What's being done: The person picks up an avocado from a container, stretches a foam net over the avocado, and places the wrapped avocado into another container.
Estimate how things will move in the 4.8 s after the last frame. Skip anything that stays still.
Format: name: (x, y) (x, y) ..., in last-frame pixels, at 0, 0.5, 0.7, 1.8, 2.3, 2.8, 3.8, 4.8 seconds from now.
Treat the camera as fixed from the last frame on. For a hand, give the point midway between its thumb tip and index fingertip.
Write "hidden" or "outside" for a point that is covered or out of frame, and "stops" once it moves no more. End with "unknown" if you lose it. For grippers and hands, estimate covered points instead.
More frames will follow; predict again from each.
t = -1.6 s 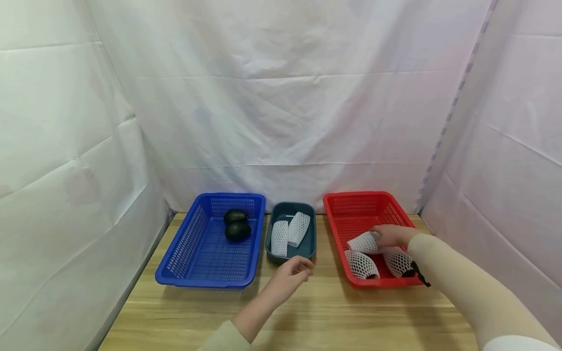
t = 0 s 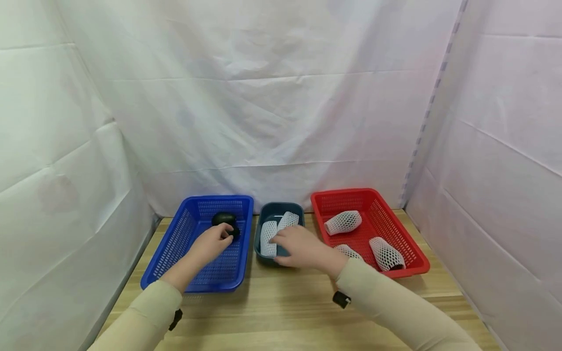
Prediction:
dark green avocado: (231, 233) (230, 232) (230, 232) (230, 236) (225, 249) (224, 239) (250, 239) (278, 268)
left hand: (232, 236) (229, 233) (227, 231) (225, 235) (223, 250) (223, 244) (250, 238) (277, 268)
right hand: (272, 252) (231, 291) (230, 292) (230, 291) (230, 291) (229, 290) (272, 243) (293, 271)

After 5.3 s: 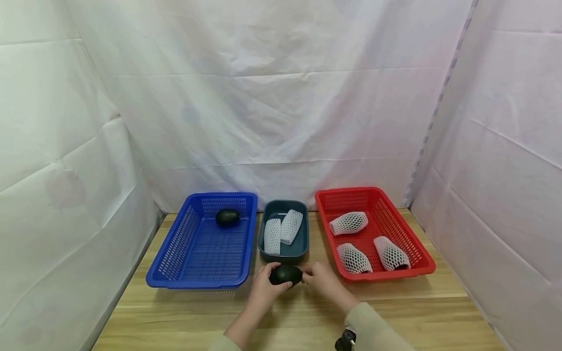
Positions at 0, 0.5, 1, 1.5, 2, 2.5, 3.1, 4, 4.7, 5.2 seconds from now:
left hand: (286, 276) (283, 278) (282, 279) (283, 280) (283, 278) (283, 274) (278, 269) (234, 261) unknown
right hand: (301, 280) (299, 281) (300, 284) (302, 283) (305, 279) (304, 276) (311, 258) (328, 250) (329, 249) (332, 247)

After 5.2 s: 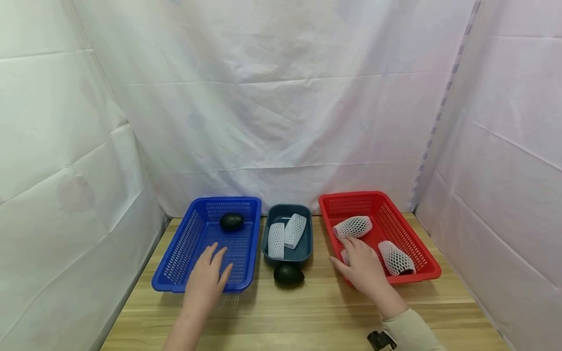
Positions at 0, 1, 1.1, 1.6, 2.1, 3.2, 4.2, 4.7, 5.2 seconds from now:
white foam net: (276, 241) (276, 241) (276, 241) (276, 241) (277, 238) (273, 252) (296, 259) (306, 260) (308, 263)
left hand: (228, 259) (286, 278) (288, 278) (289, 279) (286, 276) (268, 253) (291, 266) (281, 271) (285, 275)
right hand: (336, 251) (302, 265) (297, 263) (276, 256) (272, 255) (288, 276) (299, 262) (310, 265) (313, 267)

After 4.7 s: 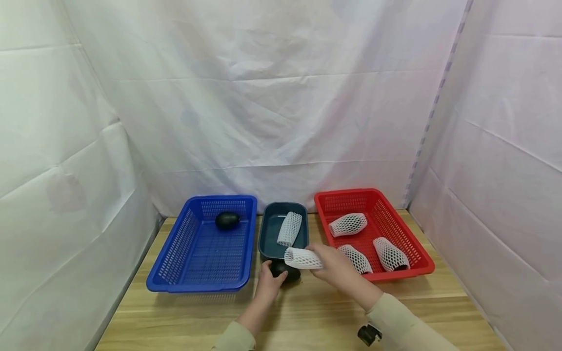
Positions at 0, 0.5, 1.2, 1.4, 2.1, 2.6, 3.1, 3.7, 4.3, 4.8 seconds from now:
white foam net: (303, 258) (305, 261) (317, 255) (316, 256) (305, 266) (297, 268) (300, 267) (295, 272) (293, 271) (288, 274)
right hand: (307, 263) (310, 265) (321, 259) (321, 261) (308, 271) (295, 273) (295, 272) (289, 277) (286, 277) (282, 281)

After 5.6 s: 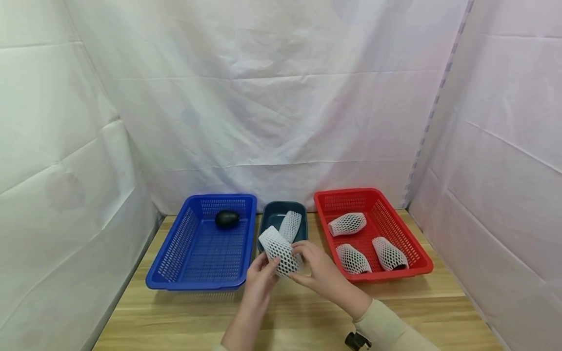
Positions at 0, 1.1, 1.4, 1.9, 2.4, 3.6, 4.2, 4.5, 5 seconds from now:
dark green avocado: (283, 257) (351, 229) (353, 231) (362, 238) stops
white foam net: (280, 252) (348, 229) (350, 231) (358, 238) stops
left hand: (274, 254) (345, 271) (358, 285) (357, 282) (356, 284) (278, 258) (239, 244) (236, 237) (232, 225)
right hand: (289, 267) (353, 233) (356, 235) (359, 234) (357, 227) (294, 248) (247, 279) (236, 288) (234, 296)

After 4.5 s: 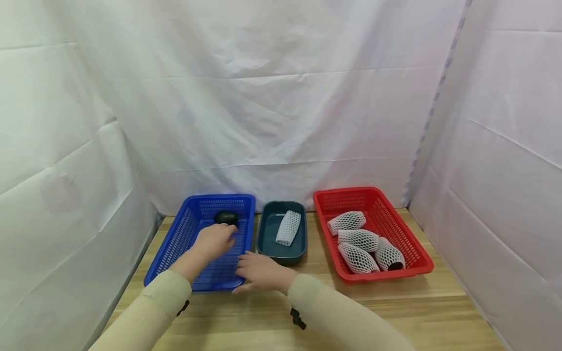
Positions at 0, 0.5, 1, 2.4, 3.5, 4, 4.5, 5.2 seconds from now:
dark green avocado: (226, 218) (229, 218) (238, 220) (233, 237) (238, 235) (234, 238) (250, 249) (282, 265)
blue plastic basket: (205, 245) (205, 245) (215, 247) (216, 250) (216, 246) (218, 241) stops
left hand: (234, 237) (230, 226) (237, 220) (230, 234) (237, 240) (234, 237) (250, 249) (272, 265)
right hand: (234, 288) (232, 296) (242, 300) (244, 304) (241, 298) (242, 283) (266, 255) (296, 266)

